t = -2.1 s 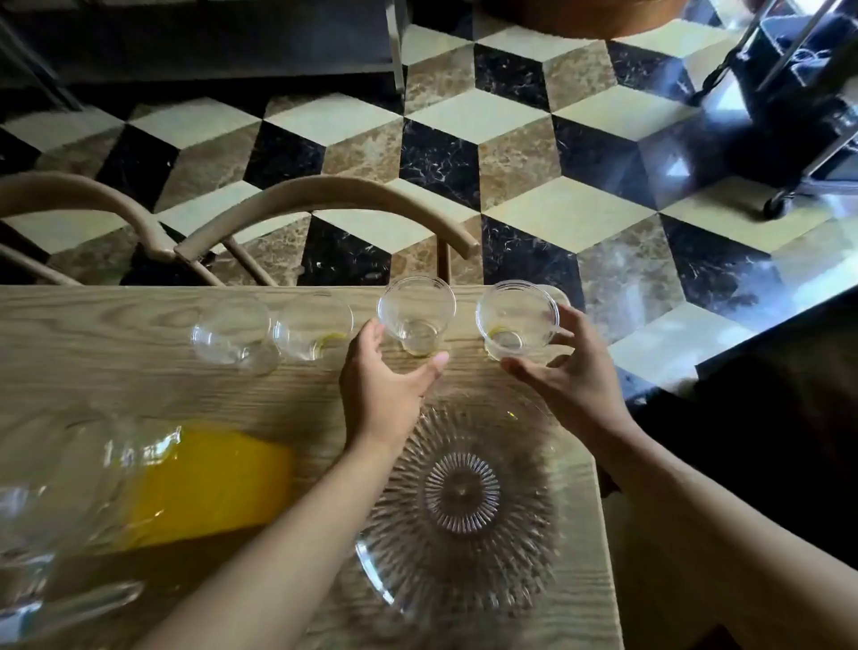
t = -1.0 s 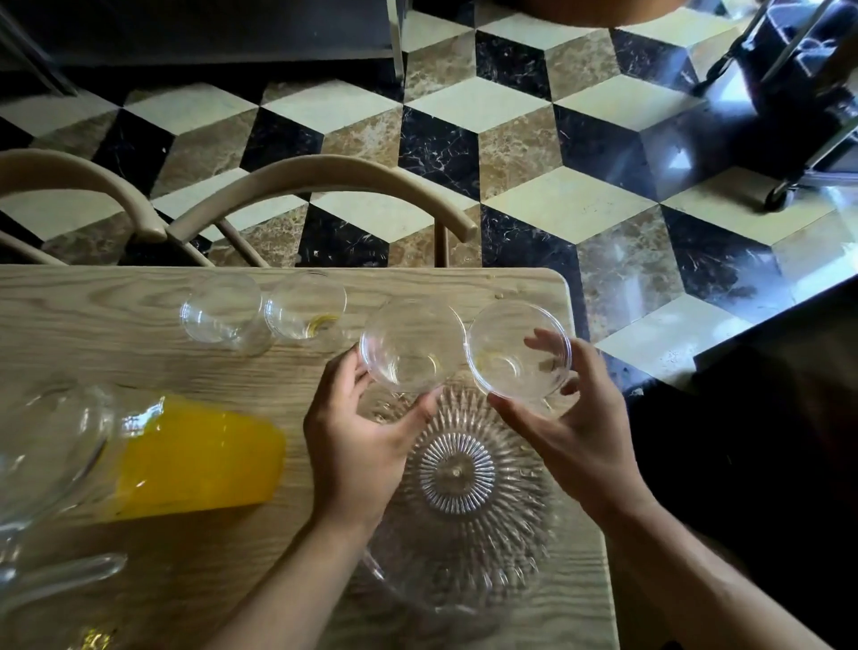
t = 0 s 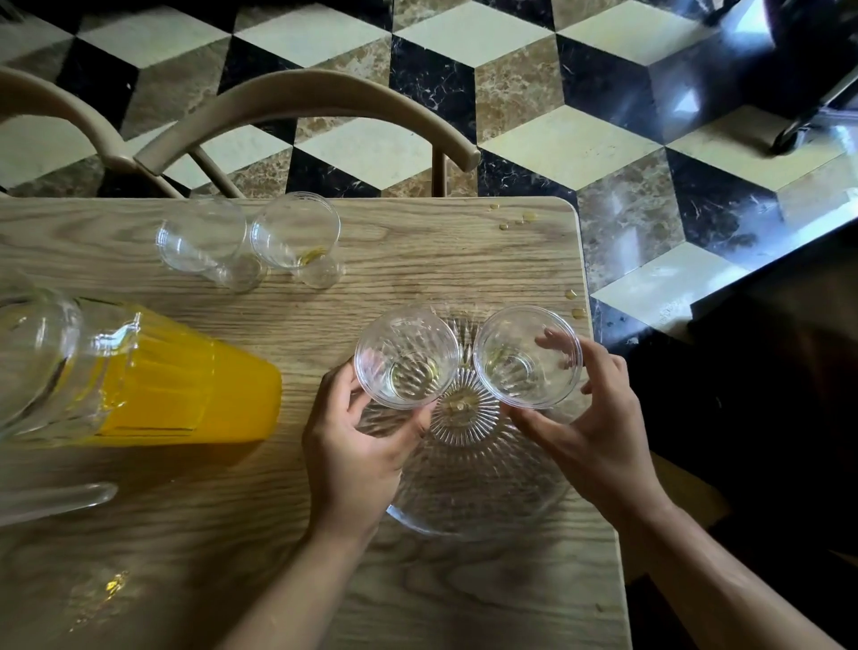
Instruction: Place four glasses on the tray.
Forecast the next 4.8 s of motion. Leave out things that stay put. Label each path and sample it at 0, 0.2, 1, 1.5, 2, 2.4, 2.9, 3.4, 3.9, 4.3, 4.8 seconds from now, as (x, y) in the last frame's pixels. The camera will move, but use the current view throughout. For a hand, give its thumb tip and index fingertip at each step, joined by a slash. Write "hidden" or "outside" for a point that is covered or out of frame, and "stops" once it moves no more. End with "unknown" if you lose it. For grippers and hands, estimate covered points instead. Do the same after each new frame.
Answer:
clear plastic cup: (205, 239) (205, 239) (205, 239) (205, 239) (205, 239) (205, 239) (205, 239) (205, 238) (122, 187) outside outside
clear plastic cup: (296, 235) (296, 235) (296, 235) (296, 235) (296, 235) (296, 235) (296, 235) (295, 241) (234, 198) (208, 47) (564, 293)
left hand: (435, 408)/(379, 351) (436, 409)/(383, 354) (436, 436)/(321, 326) (56, 178)/outside (31, 228)/outside (203, 311)/(174, 256) (244, 303)/(209, 240) (243, 289)/(212, 241) (181, 255)/(142, 198) outside (187, 381)/(101, 201)
right hand: (505, 414)/(540, 343) (505, 415)/(539, 343) (515, 434)/(587, 278) (279, 258)/outside (356, 274)/(382, 173) (390, 296)/(390, 235) (361, 299)/(345, 232) (343, 302)/(333, 232) (284, 267)/(298, 193) (296, 192)/(310, 87) (520, 394)/(536, 260)

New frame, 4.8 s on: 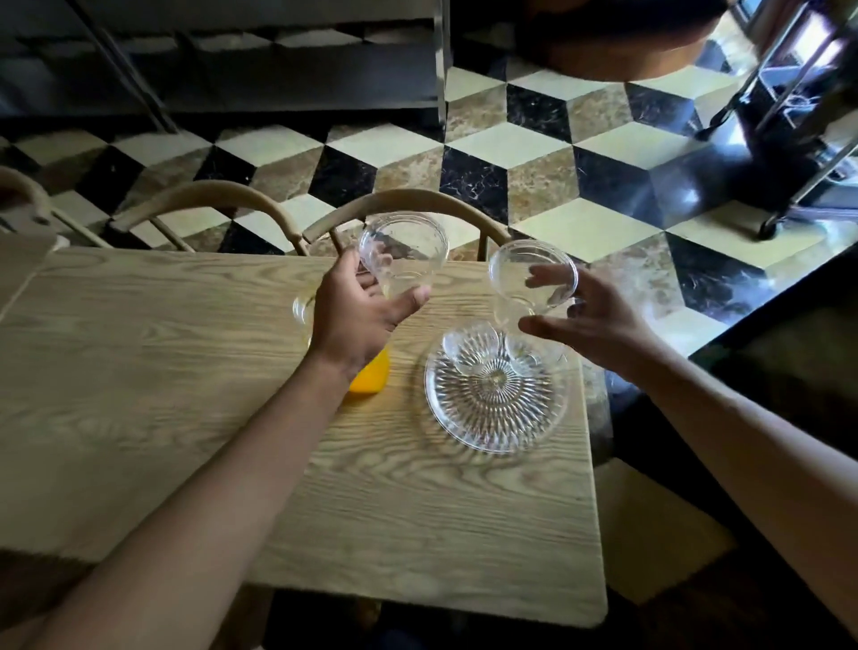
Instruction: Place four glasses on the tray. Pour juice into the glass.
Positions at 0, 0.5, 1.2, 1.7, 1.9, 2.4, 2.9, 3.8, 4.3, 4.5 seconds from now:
clear plastic cup: (404, 252) (449, 374) (460, 390) (467, 396) stops
clear plastic cup: (531, 281) (537, 375) (527, 396) stops
left hand: (437, 296)/(394, 255) (466, 409)/(433, 370) (478, 420)/(443, 385) (485, 428)/(448, 388) (484, 435)/(447, 391) (476, 440)/(436, 386) (490, 440)/(431, 378) (373, 469)/(329, 429) (313, 395)/(284, 355) (329, 384)/(305, 330)
right hand: (523, 330)/(531, 283) (523, 412)/(541, 367) (519, 433)/(537, 389) (520, 438)/(539, 394) (519, 440)/(537, 395) (520, 441)/(540, 397) (534, 441)/(576, 388) (419, 410)/(438, 377) (322, 380)/(338, 369) (322, 371)/(338, 372)

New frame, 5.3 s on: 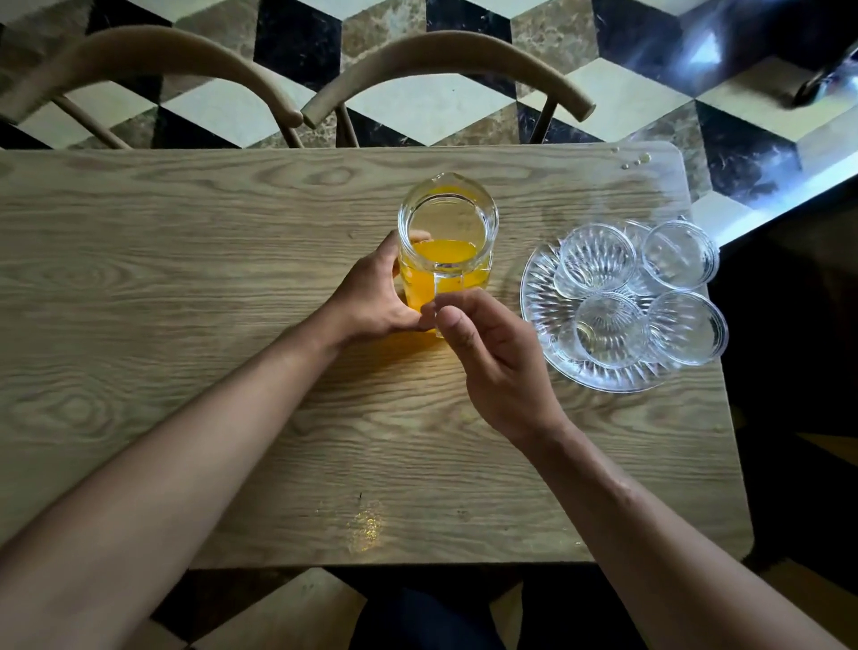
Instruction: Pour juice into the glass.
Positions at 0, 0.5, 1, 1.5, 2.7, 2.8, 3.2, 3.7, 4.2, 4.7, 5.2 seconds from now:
glass pitcher of orange juice: (446, 251) (446, 251) (479, 269) (647, 373) outside outside outside (853, 358) (830, 353) (840, 348) (842, 348)
left hand: (446, 321)/(430, 242) (451, 320)/(416, 256) (485, 342)/(432, 291) (632, 420)/(532, 355) (826, 470)/(780, 410) (823, 463)/(778, 406) (857, 430)/(754, 380) outside/(756, 373) (816, 390)/(767, 381) (824, 379)/(799, 402) (846, 367)/(794, 408)
right hand: (447, 312)/(435, 321) (470, 288)/(451, 321) (539, 301)/(527, 337) (782, 404)/(797, 473) outside outside outside outside (849, 306)/outside (837, 298)/outside (824, 292)/(831, 332)

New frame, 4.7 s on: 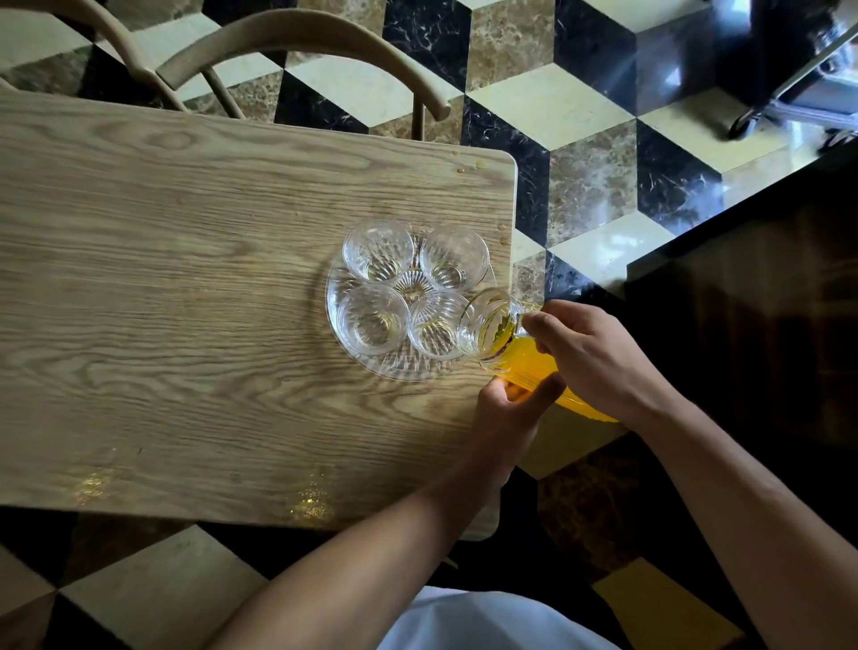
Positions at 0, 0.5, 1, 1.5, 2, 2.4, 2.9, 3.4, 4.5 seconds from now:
left hand: (559, 385)/(525, 403) (564, 375)/(525, 408) (574, 376)/(549, 391) (574, 373)/(555, 388) (574, 374)/(557, 387) (580, 380)/(562, 391) (581, 380)/(558, 389) (581, 375)/(563, 383) (561, 369)/(535, 387)
right hand: (523, 310)/(542, 348) (510, 302)/(524, 340) (507, 300)/(531, 340) (503, 301)/(532, 339) (498, 297)/(526, 336) (500, 299)/(526, 337) (500, 299)/(525, 337) (498, 294)/(522, 332) (500, 287)/(521, 329)

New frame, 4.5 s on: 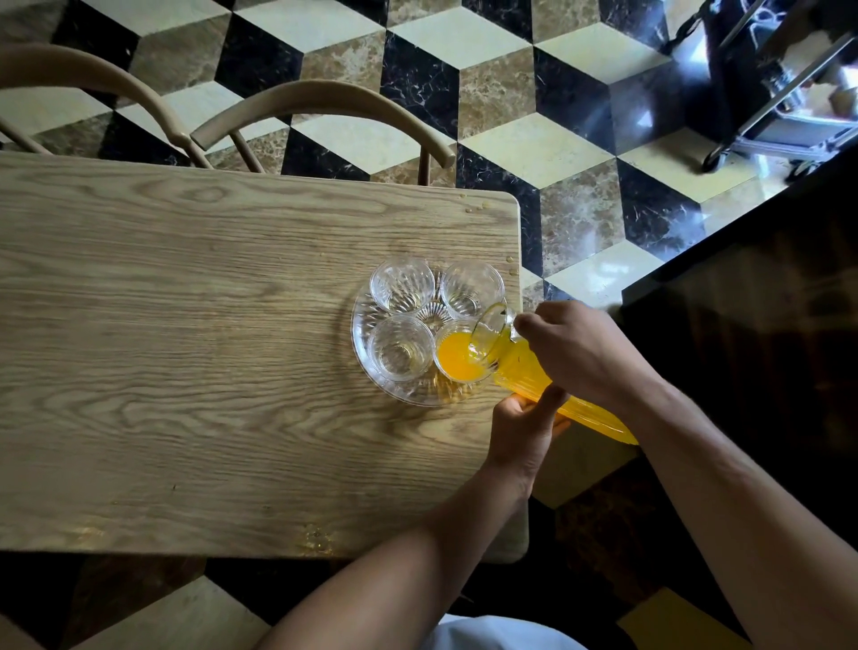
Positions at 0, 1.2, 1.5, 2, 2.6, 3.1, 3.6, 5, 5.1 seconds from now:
glass pitcher of orange juice: (550, 371) (559, 304) (559, 300) (561, 300) (561, 297) (561, 295) (561, 293) (546, 287) (542, 287)
left hand: (581, 384)/(554, 405) (586, 305)/(557, 348) (582, 299)/(564, 342) (588, 297)/(574, 341) (590, 290)/(577, 330) (592, 286)/(583, 325) (593, 280)/(583, 320) (577, 277)/(548, 327) (572, 277)/(542, 327)
right hand: (522, 311)/(543, 348) (537, 244)/(553, 275) (529, 243)/(551, 268) (525, 249)/(548, 272) (522, 243)/(544, 269) (522, 242)/(546, 264) (518, 239)/(544, 261) (514, 228)/(534, 253) (504, 227)/(524, 254)

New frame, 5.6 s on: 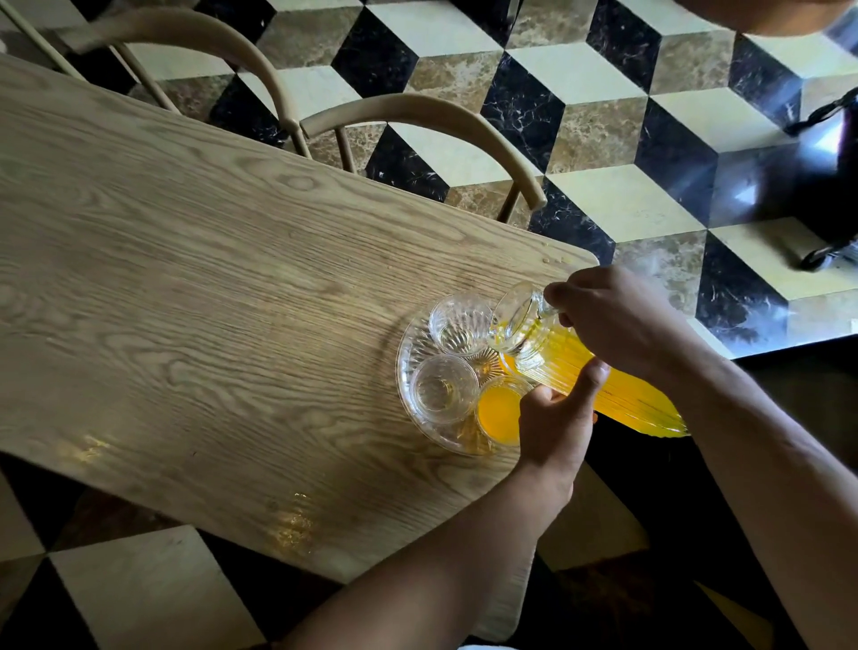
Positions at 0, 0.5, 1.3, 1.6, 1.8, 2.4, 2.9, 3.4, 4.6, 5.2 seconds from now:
glass pitcher of orange juice: (586, 367) (574, 356) (557, 349) (557, 347) (557, 348) (560, 348) (561, 348) (561, 349) (546, 396) (540, 422)
left hand: (620, 365)/(575, 402) (605, 353)/(577, 391) (591, 342)/(574, 381) (589, 337)/(578, 375) (589, 337)/(578, 375) (590, 336)/(584, 373) (594, 340)/(592, 369) (596, 341)/(584, 375) (583, 398)/(566, 429) (573, 425)/(568, 450)
right hand: (562, 291)/(571, 319) (546, 291)/(544, 304) (513, 280)/(524, 303) (508, 278)/(525, 303) (509, 277)/(524, 301) (515, 276)/(530, 300) (517, 277)/(533, 300) (517, 273)/(533, 299) (512, 320)/(521, 345) (493, 347)/(515, 380)

